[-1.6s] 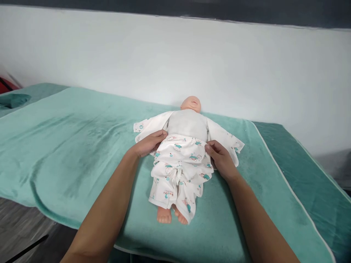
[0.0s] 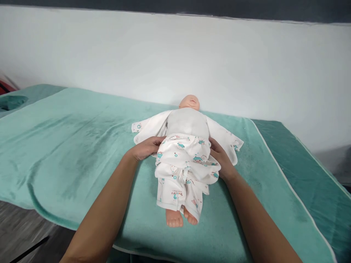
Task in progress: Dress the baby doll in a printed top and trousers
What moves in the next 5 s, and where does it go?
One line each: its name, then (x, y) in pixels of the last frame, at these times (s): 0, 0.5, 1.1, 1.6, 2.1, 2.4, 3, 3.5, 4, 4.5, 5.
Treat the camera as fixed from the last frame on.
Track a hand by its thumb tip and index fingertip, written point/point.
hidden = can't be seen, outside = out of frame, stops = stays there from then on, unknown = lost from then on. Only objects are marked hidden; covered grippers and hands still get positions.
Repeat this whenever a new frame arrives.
white printed baby trousers: (185, 169) (185, 169) (182, 171) (181, 171) (183, 162) (183, 163) (185, 161) (185, 159) (183, 159) (182, 161) (181, 163)
left hand: (166, 153)/(170, 149) (167, 141)/(163, 140) (166, 138)/(166, 135) (172, 140)/(166, 139) (172, 117)/(167, 119) (171, 124)/(165, 131) (171, 125)/(174, 128) (173, 122)/(177, 128) (169, 127)/(168, 127) (170, 119)/(169, 123) (175, 117)/(171, 119)
right hand: (203, 145)/(202, 135) (206, 142)/(204, 134) (208, 143)/(208, 136) (204, 145)/(204, 144) (202, 128)/(204, 131) (202, 131)/(205, 139) (200, 132)/(199, 135) (200, 132)/(198, 130) (199, 131)/(199, 132) (203, 129)/(204, 127) (195, 124)/(200, 124)

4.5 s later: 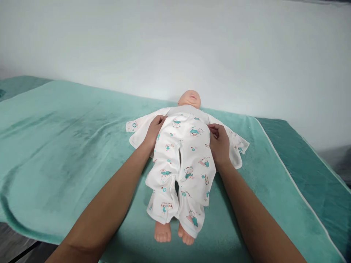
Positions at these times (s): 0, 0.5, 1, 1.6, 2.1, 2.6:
left hand: (169, 118)/(167, 122) (175, 117)/(170, 119) (177, 111)/(174, 114) (179, 111)/(176, 114) (174, 107)/(173, 108) unknown
right hand: (206, 130)/(207, 127) (197, 124)/(203, 124) (198, 123)/(202, 122) (197, 117)/(200, 122) (196, 109)/(199, 113) (199, 122)/(193, 115)

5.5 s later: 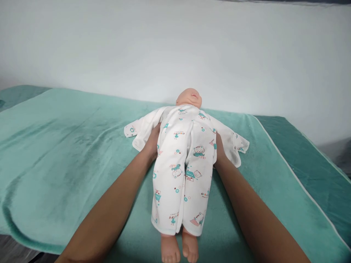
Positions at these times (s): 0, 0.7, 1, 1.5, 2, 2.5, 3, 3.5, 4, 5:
baby doll: (187, 126) (187, 127) (187, 127) (188, 126) (187, 128) (185, 129) (185, 129) (185, 129) (186, 128) (185, 136)
white printed baby trousers: (184, 166) (185, 164) (184, 165) (184, 164) (183, 163) (182, 165) (182, 164) (182, 161) (185, 158) (182, 166)
white printed baby top: (186, 135) (186, 135) (186, 135) (186, 135) (186, 135) (186, 135) (186, 135) (186, 135) (186, 140) (187, 146)
left hand: (173, 124)/(174, 124) (175, 128)/(174, 125) (174, 128)/(174, 124) (173, 129)/(174, 122) (164, 122)/(168, 118) (174, 115)/(173, 117) (172, 113)/(175, 109) (166, 153)/(170, 141) (174, 161)/(175, 152) (162, 169)/(165, 172)
right hand: (201, 133)/(203, 136) (201, 133)/(202, 136) (200, 135)/(206, 140) (204, 135)/(206, 138) (211, 127)/(210, 123) (201, 115)/(202, 117) (201, 112)/(200, 115) unknown

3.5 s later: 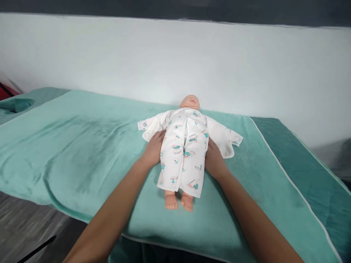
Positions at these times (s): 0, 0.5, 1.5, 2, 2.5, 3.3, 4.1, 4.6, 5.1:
white printed baby trousers: (184, 151) (186, 148) (184, 154) (184, 154) (184, 154) (183, 156) (185, 154) (185, 157) (185, 162)
left hand: (171, 145)/(174, 136) (177, 150)/(179, 144) (167, 157)/(170, 160) (160, 156)/(164, 156) (158, 185)/(158, 177) (159, 202)/(163, 202) (183, 210)/(191, 198) (196, 209)/(196, 204) (187, 213)/(196, 217)

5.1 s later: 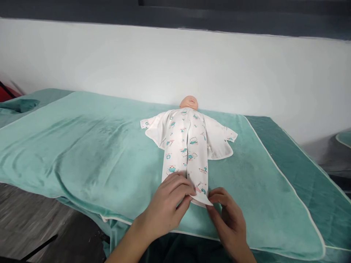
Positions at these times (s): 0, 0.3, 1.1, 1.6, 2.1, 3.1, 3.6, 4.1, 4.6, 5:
white printed baby top: (188, 133) (188, 133) (188, 133) (188, 133) (188, 133) (188, 133) (188, 133) (188, 133) (189, 130) (187, 126)
left hand: (189, 194)/(196, 196) (184, 202)/(191, 204) (164, 192)/(171, 191) (158, 188)/(162, 187) (166, 149)/(171, 145) (165, 123)/(166, 122) (178, 110)/(176, 113) (167, 117)/(166, 115) (165, 118)/(163, 122) (171, 120)/(176, 122)
right hand: (209, 202)/(208, 204) (204, 208)/(203, 208) (184, 194)/(177, 187) (189, 197)/(184, 196) (205, 158)/(198, 155) (200, 115)/(200, 115) (201, 115)/(202, 118) (214, 122)/(216, 123) (215, 122)/(215, 122) (207, 120)/(206, 122)

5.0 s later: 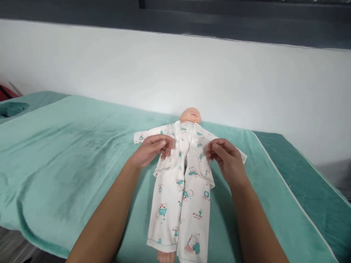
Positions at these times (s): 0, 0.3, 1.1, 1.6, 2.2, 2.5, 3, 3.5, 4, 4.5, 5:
left hand: (167, 142)/(173, 142) (177, 142)/(184, 139) (183, 162)/(181, 157) (175, 162)/(177, 164) (183, 154)/(183, 159) (173, 143)/(175, 147) (169, 140)/(171, 145) (188, 121)/(190, 124) (193, 119)/(192, 122) (191, 121)/(191, 123) (191, 126)/(190, 121)
right hand: (212, 144)/(210, 146) (198, 137)/(196, 136) (192, 121)/(193, 126) (191, 122)/(192, 127) (199, 126)/(200, 131) (187, 166)/(199, 166) (188, 145)/(190, 150) (191, 124)/(196, 128) (196, 121)/(195, 122) (191, 125)/(192, 123) (190, 129)/(189, 124)

